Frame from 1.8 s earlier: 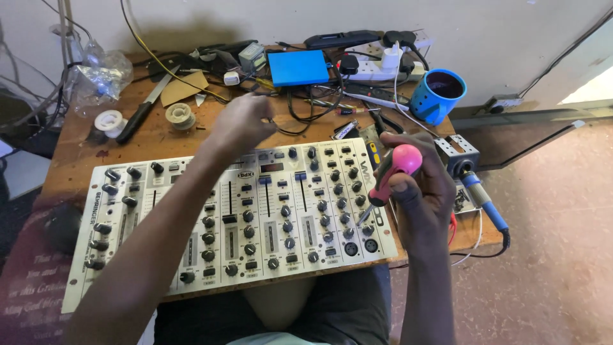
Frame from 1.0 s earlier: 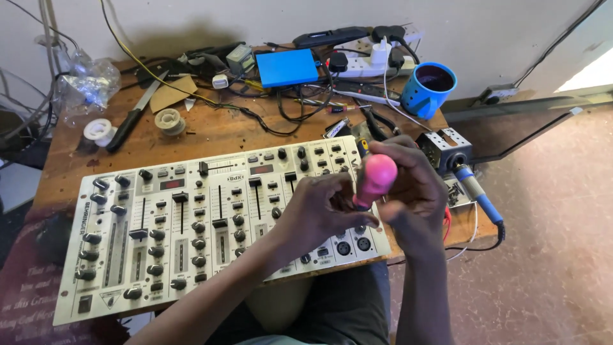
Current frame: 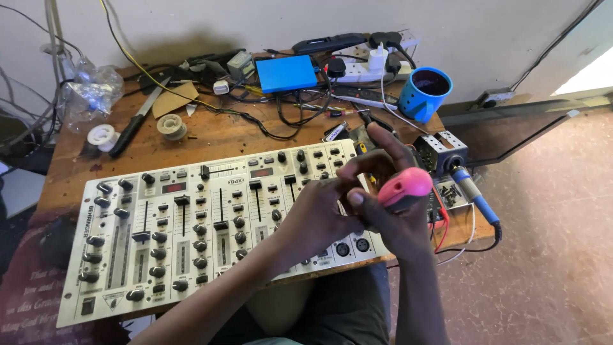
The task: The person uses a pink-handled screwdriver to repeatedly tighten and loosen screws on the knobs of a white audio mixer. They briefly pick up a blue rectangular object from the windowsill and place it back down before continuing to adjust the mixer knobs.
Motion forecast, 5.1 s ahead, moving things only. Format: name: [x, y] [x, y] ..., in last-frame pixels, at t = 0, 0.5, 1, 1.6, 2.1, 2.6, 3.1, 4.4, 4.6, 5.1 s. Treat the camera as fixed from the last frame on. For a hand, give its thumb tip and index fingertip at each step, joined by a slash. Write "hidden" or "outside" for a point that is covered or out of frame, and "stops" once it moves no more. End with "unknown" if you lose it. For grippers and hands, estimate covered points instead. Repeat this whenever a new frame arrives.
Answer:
pink-handled screwdriver: [395, 193] [413, 186] [440, 189] [446, 189] [398, 171] [388, 161] [361, 193] [311, 224] [296, 214] [327, 212]
left hand: [365, 224]/[364, 205] [347, 233]/[341, 225] [353, 228]/[340, 215] [355, 220]/[348, 211] [244, 144]/[247, 151] [256, 149]/[252, 153] [307, 226]/[318, 221] [328, 244]/[314, 237] [326, 247]/[321, 244] [319, 248]/[322, 244]
right hand: [353, 193]/[374, 129] [368, 180]/[385, 140] [393, 181]/[415, 144] [397, 181]/[419, 148] [353, 165]/[376, 134] [344, 153]/[369, 122] [329, 192]/[344, 158] [313, 208]/[317, 171] [308, 248]/[294, 177] [359, 226]/[320, 154]

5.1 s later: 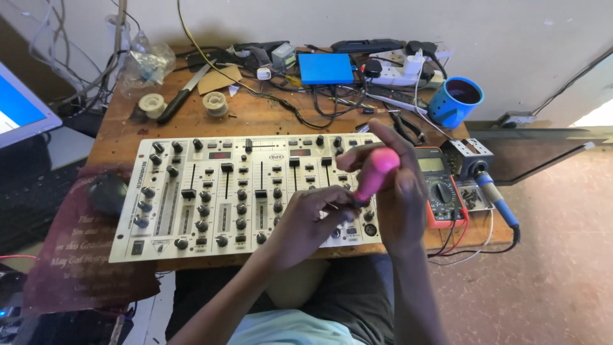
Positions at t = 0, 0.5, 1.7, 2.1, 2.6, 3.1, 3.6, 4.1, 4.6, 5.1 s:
pink-handled screwdriver: [373, 177] [388, 195] [405, 166] [429, 152] [401, 182] [388, 177] [381, 206] [371, 200] [379, 199] [379, 203]
left hand: [356, 213]/[359, 211] [361, 215]/[359, 208] [352, 226]/[346, 217] [289, 143]/[295, 150] [278, 131]/[274, 127] [293, 122]/[294, 120] [347, 230]/[363, 227] [359, 236]/[345, 228] [362, 234]/[359, 224] [361, 230]/[357, 217]
right hand: [413, 179]/[374, 125] [341, 193]/[371, 133] [372, 159]/[392, 137] [396, 142]/[418, 122] [409, 183]/[389, 157] [387, 178]/[373, 159] [386, 228]/[359, 211] [409, 187]/[376, 163] [379, 201]/[379, 142] [341, 210]/[359, 153]

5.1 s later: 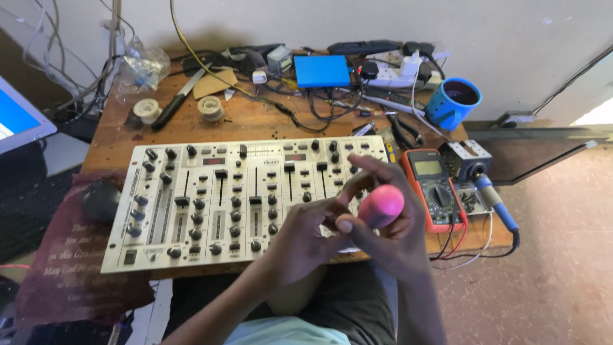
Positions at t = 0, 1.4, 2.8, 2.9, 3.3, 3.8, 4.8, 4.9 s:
pink-handled screwdriver: [377, 209] [410, 185] [358, 166] [347, 170] [284, 196] [271, 183] [256, 183] [254, 181]
left hand: [360, 237]/[355, 223] [344, 249]/[340, 240] [283, 143]/[286, 145] [277, 174]/[279, 171] [225, 243]/[238, 230] [210, 235]/[222, 202] [265, 222]/[245, 219] [260, 226]/[253, 204]
right hand: [337, 218]/[356, 159] [379, 199]/[386, 161] [329, 180]/[335, 149] [313, 187]/[324, 160] [251, 217]/[263, 190] [242, 200]/[254, 175] [232, 213]/[233, 160] [236, 203]/[236, 162]

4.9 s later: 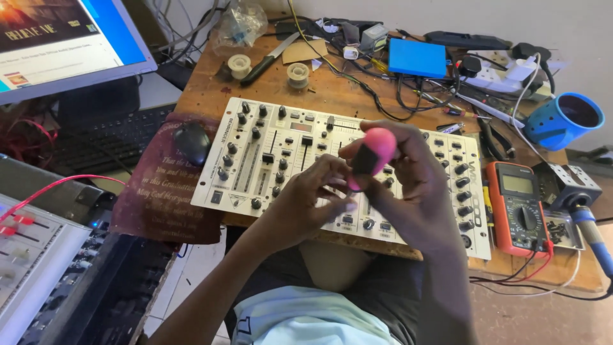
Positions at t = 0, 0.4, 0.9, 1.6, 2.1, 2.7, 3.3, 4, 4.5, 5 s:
pink-handled screwdriver: [368, 161] [393, 182] [374, 158] [381, 158] [377, 165] [376, 165] [372, 164] [367, 167] [382, 170] [379, 175]
left hand: [355, 207]/[351, 182] [368, 213]/[362, 190] [366, 205]/[369, 160] [347, 207]/[361, 188] [345, 200]/[349, 200] [344, 202]/[346, 203] [354, 204]/[356, 198] [343, 211]/[350, 202] [341, 221]/[338, 206] [339, 211]/[330, 204]
right hand: [354, 179]/[365, 138] [342, 199]/[374, 120] [343, 187]/[343, 166] [350, 188]/[351, 147] [347, 195]/[344, 177] [348, 196]/[343, 183] [346, 197]/[343, 165] [356, 201]/[351, 178] [353, 205]/[352, 176] [361, 203]/[353, 186]

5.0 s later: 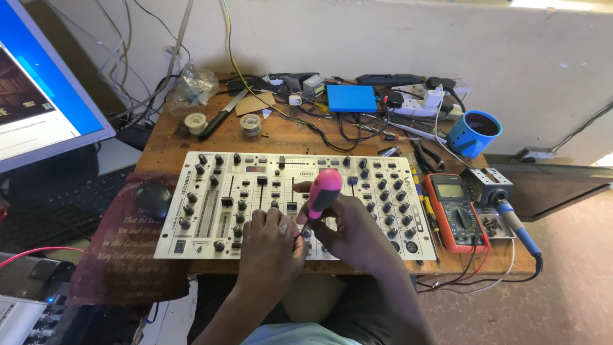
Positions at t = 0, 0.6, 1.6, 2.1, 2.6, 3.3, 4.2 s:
pink-handled screwdriver: [320, 197] [337, 191] [363, 159] [354, 168] [321, 194] [319, 220] [298, 203]
left hand: [298, 238]/[289, 232] [300, 237]/[289, 232] [295, 150]/[296, 151] [314, 170]/[317, 167] [293, 233]/[302, 228] [305, 247]/[303, 247] [308, 246]/[294, 235]
right hand: [310, 224]/[299, 210] [312, 222]/[307, 199] [330, 188]/[333, 148] [323, 204]/[326, 164] [302, 231]/[299, 212] [301, 247]/[287, 213] [286, 228]/[295, 181]

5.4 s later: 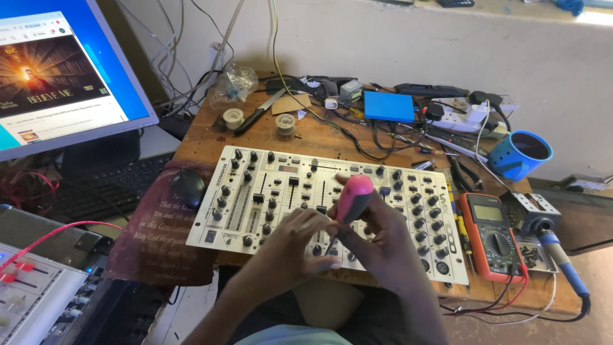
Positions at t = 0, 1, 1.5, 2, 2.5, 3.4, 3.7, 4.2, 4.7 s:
pink-handled screwdriver: [351, 205] [393, 194] [431, 172] [430, 178] [418, 175] [300, 179] [259, 182] [247, 189] [244, 196]
left hand: [336, 265]/[336, 236] [328, 244]/[327, 239] [335, 147]/[335, 147] [340, 154]/[335, 151] [351, 152]/[349, 154] [262, 230]/[277, 219] [244, 234]/[253, 228] [246, 234]/[248, 231] [252, 240]/[245, 235]
right hand: [328, 231]/[336, 186] [363, 210]/[378, 162] [395, 173]/[427, 145] [396, 180]/[422, 152] [390, 182]/[412, 154] [278, 206]/[290, 166] [242, 213]/[245, 171] [231, 219]/[227, 184] [234, 212]/[234, 161]

